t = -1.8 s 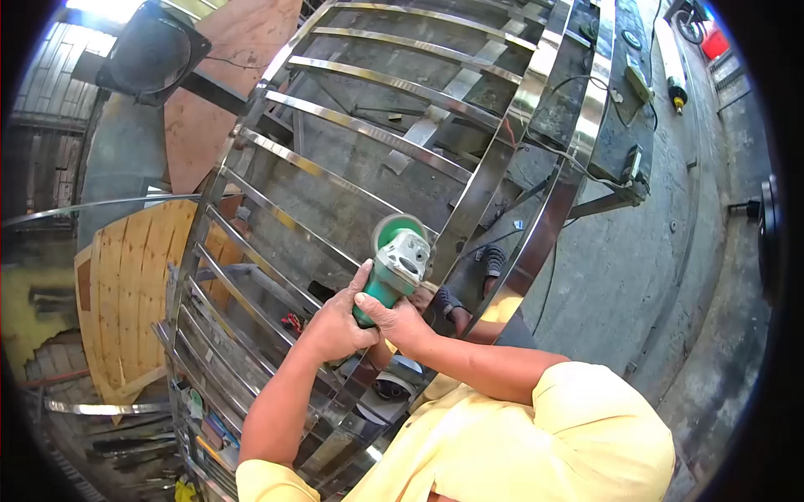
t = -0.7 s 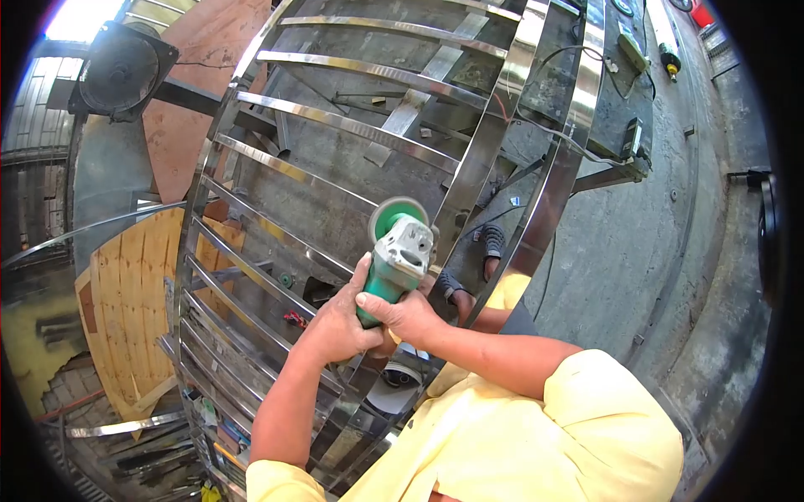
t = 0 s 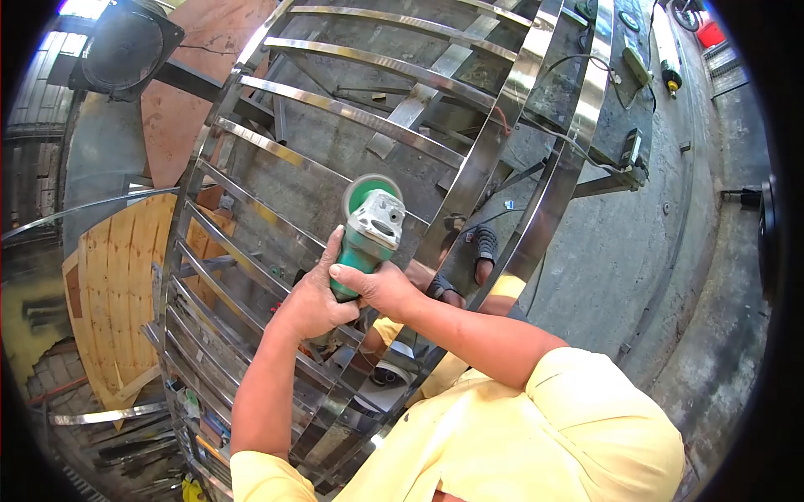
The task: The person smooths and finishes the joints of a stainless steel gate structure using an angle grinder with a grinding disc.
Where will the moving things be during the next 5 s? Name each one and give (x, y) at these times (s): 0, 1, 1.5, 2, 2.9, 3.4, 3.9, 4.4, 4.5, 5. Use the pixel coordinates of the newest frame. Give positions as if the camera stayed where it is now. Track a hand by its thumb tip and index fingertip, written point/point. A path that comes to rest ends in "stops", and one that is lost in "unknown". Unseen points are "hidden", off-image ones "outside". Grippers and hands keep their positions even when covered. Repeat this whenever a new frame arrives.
green angle grinder with silver head: (368, 238) (306, 199) (364, 237) (379, 206) (443, 174) (381, 150) (332, 132) (415, 169) (438, 169) (481, 102)
left hand: (357, 306)/(338, 228) (314, 261)/(276, 198) (356, 305)/(332, 226) (373, 283)/(344, 198) (432, 246)/(406, 165) (376, 215)/(346, 140) (343, 189)/(304, 133) (415, 242)/(381, 159) (433, 243)/(402, 155) (478, 163)/(445, 91)
right hand: (338, 273)/(341, 262) (284, 232)/(293, 222) (334, 267)/(342, 256) (349, 236)/(351, 235) (415, 202)/(407, 197) (351, 178)/(353, 180) (309, 156)/(318, 163) (384, 199)/(388, 200) (407, 197)/(406, 196) (458, 118)/(447, 122)

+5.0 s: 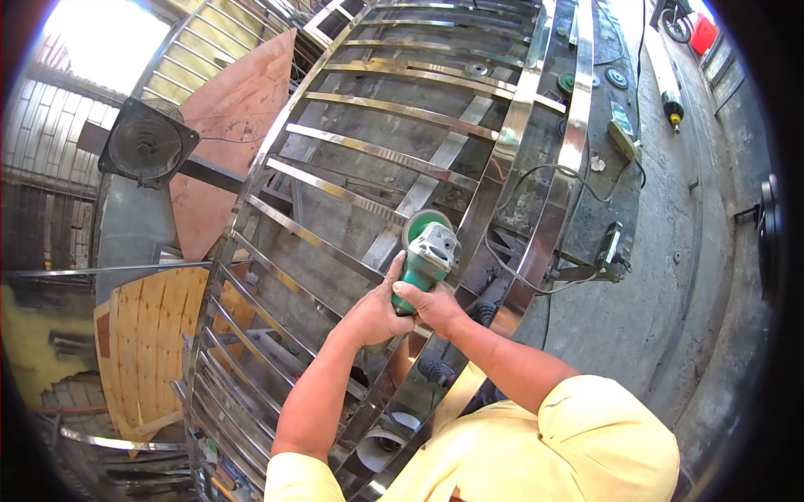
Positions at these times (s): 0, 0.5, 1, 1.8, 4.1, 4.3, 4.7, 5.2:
green angle grinder with silver head: (425, 261) (410, 252) (418, 252) (411, 249) hidden outside (526, 494) (634, 432)
green polishing compound block: hidden hidden hidden hidden hidden outside (431, 478) (537, 437)
left hand: (414, 321)/(395, 253) (405, 307)/(377, 241) (410, 312)/(386, 243) (403, 308)/(378, 239) unknown
right hand: (398, 286)/(400, 276) (383, 275)/(384, 269) (388, 272)/(387, 267) (379, 266)/(380, 261) unknown

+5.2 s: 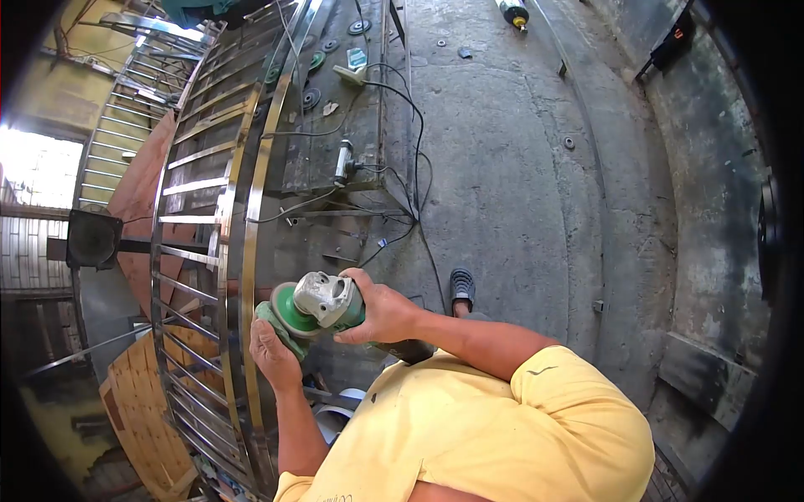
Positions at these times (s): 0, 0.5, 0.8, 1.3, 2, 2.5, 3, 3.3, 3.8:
green angle grinder with silver head: (337, 305) (367, 247) (448, 180) (508, 222) (567, 255) (603, 291) (568, 225) (593, 172) (581, 109)
green polishing compound block: (278, 328) (302, 257) (331, 152) (317, 108) stops
grey extension cord: (289, 211) (289, 211) (289, 211) (289, 211) (289, 211) (328, 220) (395, 172) (194, 156) (159, 233)
left hand: (256, 322)/(271, 309) (289, 244)/(285, 233) (320, 140)/(310, 147) (361, 220)/(360, 222) (396, 263)/(395, 262) (390, 247)/(389, 250) (391, 191)/(400, 188) (160, 100)/(175, 94) (110, 207)/(130, 213)
right hand: (341, 339)/(344, 275) (360, 278)/(377, 217) (430, 178)/(459, 151) (509, 198)/(528, 206) (569, 236)/(579, 233) (613, 276)/(609, 275) (574, 211)/(577, 210) (601, 160)/(598, 157) (589, 94)/(582, 95)

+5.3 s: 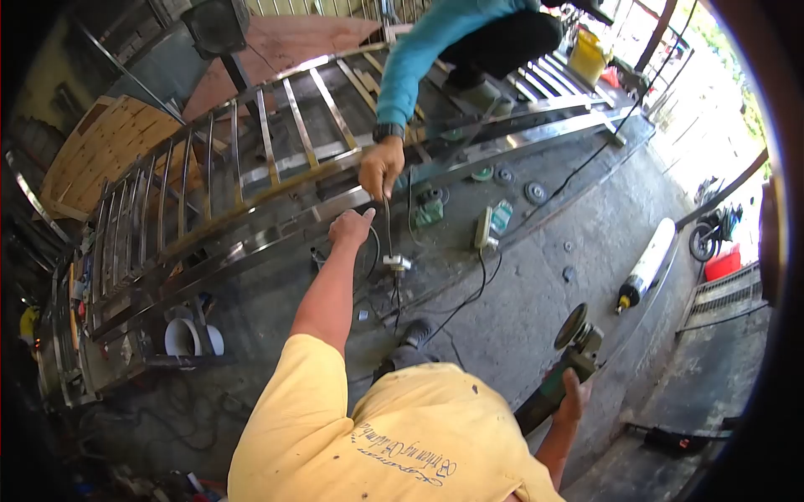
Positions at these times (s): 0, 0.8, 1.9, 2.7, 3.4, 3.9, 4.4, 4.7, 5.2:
green angle grinder with silver head: (565, 374) (575, 394) (572, 370) (570, 370) (567, 368) (569, 372) (568, 363) (570, 362) (574, 383)
grey extension cord: (373, 245) (441, 180) (429, 150) (428, 162) (354, 79) (374, 37) (358, 18) (337, 4) (299, 190)
left hand: (375, 213)/(357, 222) (435, 173)/(435, 189) (433, 143)/(445, 160) (425, 138)/(438, 153) (351, 8)/(358, 21) outside outside (422, 16)/(413, 15) (379, 296)/(378, 277)
right hand: (570, 372)/(579, 355) (574, 393)/(595, 379) (574, 364)/(594, 352) (570, 367)/(591, 354) (569, 364)/(589, 352) (569, 367)/(592, 358) (569, 357)/(593, 347) (573, 356)/(593, 347) (580, 380)/(585, 373)

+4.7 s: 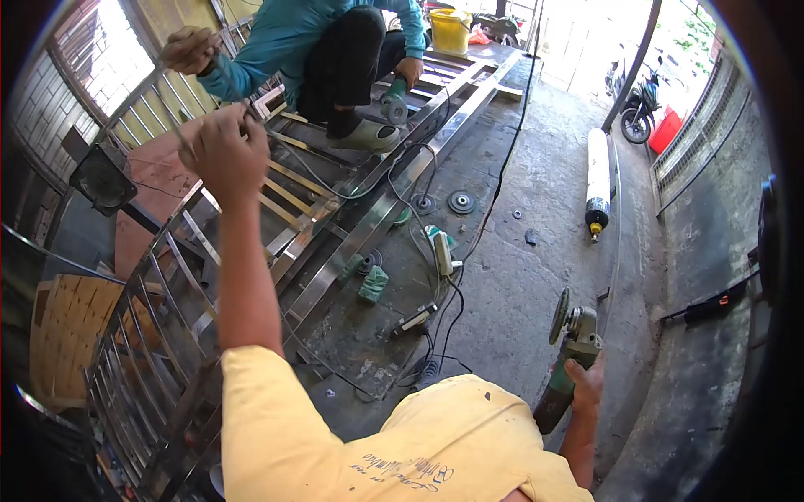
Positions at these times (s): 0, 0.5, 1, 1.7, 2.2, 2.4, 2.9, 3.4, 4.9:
green angle grinder with silver head: (569, 364) (584, 372) (577, 389) (603, 412) (605, 365) (585, 327) (569, 284) (585, 288) (632, 321)
grey extension cord: (180, 136) (246, 328) (291, 404) (254, 304) (258, 250) (232, 225) (312, 274) stops
left hand: (249, 124)/(240, 128) (368, 382)/(358, 366) (384, 421)/(378, 422) (240, 330)/(244, 333) (231, 236)/(231, 238) (253, 192)/(256, 196) (430, 300)/(416, 282) (415, 275)/(405, 254) (409, 309)/(398, 291)
right hand: (569, 362)/(586, 334) (588, 369)/(591, 355) (581, 388)/(583, 367) (612, 410)/(610, 394) (613, 360)/(610, 350) (588, 324)/(589, 311) (567, 277)/(574, 267) (587, 279)/(589, 270) (643, 313)/(631, 305)

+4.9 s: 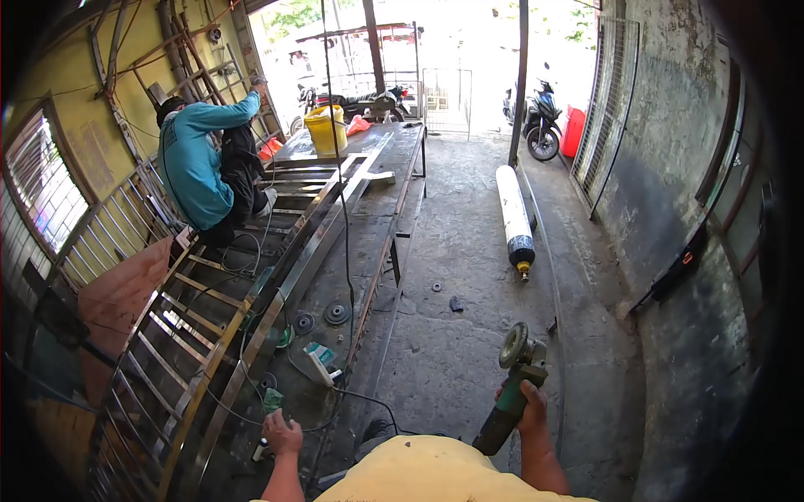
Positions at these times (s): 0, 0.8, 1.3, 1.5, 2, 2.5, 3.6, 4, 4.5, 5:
green angle grinder with silver head: (516, 393) (537, 388) (469, 301) (438, 271) (433, 225) (420, 179) (324, 206) (335, 190) (321, 210) (319, 221)
left hand: (293, 423)/(279, 411) (412, 404)/(408, 392) (373, 366)/(369, 362) (367, 341)/(363, 337) (374, 286)/(367, 281) (337, 295)/(325, 294) (343, 302)/(328, 300) stops
right hand: (526, 383)/(514, 375) (549, 372)/(542, 374) (470, 291)/(468, 289) (437, 268)/(441, 265) (429, 219)/(437, 210) (413, 183)/(418, 168) (331, 208)/(324, 195) (340, 195)/(336, 180) (328, 210)/(323, 199) (325, 225)/(324, 213)

